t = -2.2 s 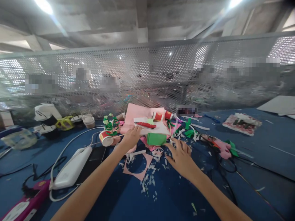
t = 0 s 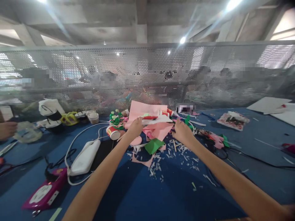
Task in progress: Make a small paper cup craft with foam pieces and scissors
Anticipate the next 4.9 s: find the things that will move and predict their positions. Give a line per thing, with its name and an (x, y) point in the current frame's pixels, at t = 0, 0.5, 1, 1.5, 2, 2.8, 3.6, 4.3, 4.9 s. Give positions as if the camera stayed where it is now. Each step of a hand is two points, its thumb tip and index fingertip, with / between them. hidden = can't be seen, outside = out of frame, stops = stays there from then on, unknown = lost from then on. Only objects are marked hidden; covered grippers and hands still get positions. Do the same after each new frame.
blue-handled scissors: (174, 129) (184, 134) (190, 132) (183, 129) (169, 145) (174, 145) (140, 121) (136, 122) (136, 122)
thin wooden stick with green end: hidden (137, 130) (146, 128) (151, 136) (148, 132) (155, 136) (137, 127) (127, 122) (126, 122)
white paper sheet: (159, 120) (164, 129) stops
pink foam sheet: (159, 131) (173, 133) (183, 136) (168, 139) stops
left hand: (143, 126)/(144, 122) (145, 120)/(147, 121) (151, 120)/(156, 121) (146, 145)/(150, 144) (146, 142)/(145, 139) (148, 148)/(150, 146) unknown
right hand: (174, 131)/(176, 124) (182, 134)/(188, 129) (185, 130)/(189, 125) (180, 134)/(179, 130) (170, 140)/(165, 155) (165, 146)/(171, 152) (139, 123)/(146, 120) (136, 125)/(142, 121) (136, 126)/(142, 121)

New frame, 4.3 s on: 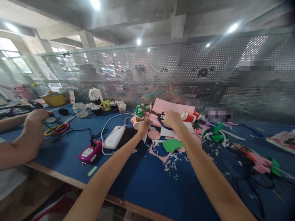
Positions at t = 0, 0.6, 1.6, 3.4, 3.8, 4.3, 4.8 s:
blue-handled scissors: (160, 116) (160, 116) (160, 116) (199, 140) (198, 141) (196, 140) (194, 141)
thin wooden stick with green end: (150, 115) (149, 115) (150, 115) (187, 124) (185, 125) stops
left hand: (150, 123)/(151, 124) (149, 123)/(151, 124) (149, 123)/(151, 124) (166, 126)/(177, 127) (166, 128)/(178, 127) (170, 125)/(176, 122) (168, 123)/(176, 123)
right hand: (158, 118)/(164, 116) (158, 120)/(164, 116) (158, 118)/(165, 117) (188, 136)/(194, 146) (189, 138)/(194, 150) (187, 137)/(191, 149) (185, 139)/(190, 151)

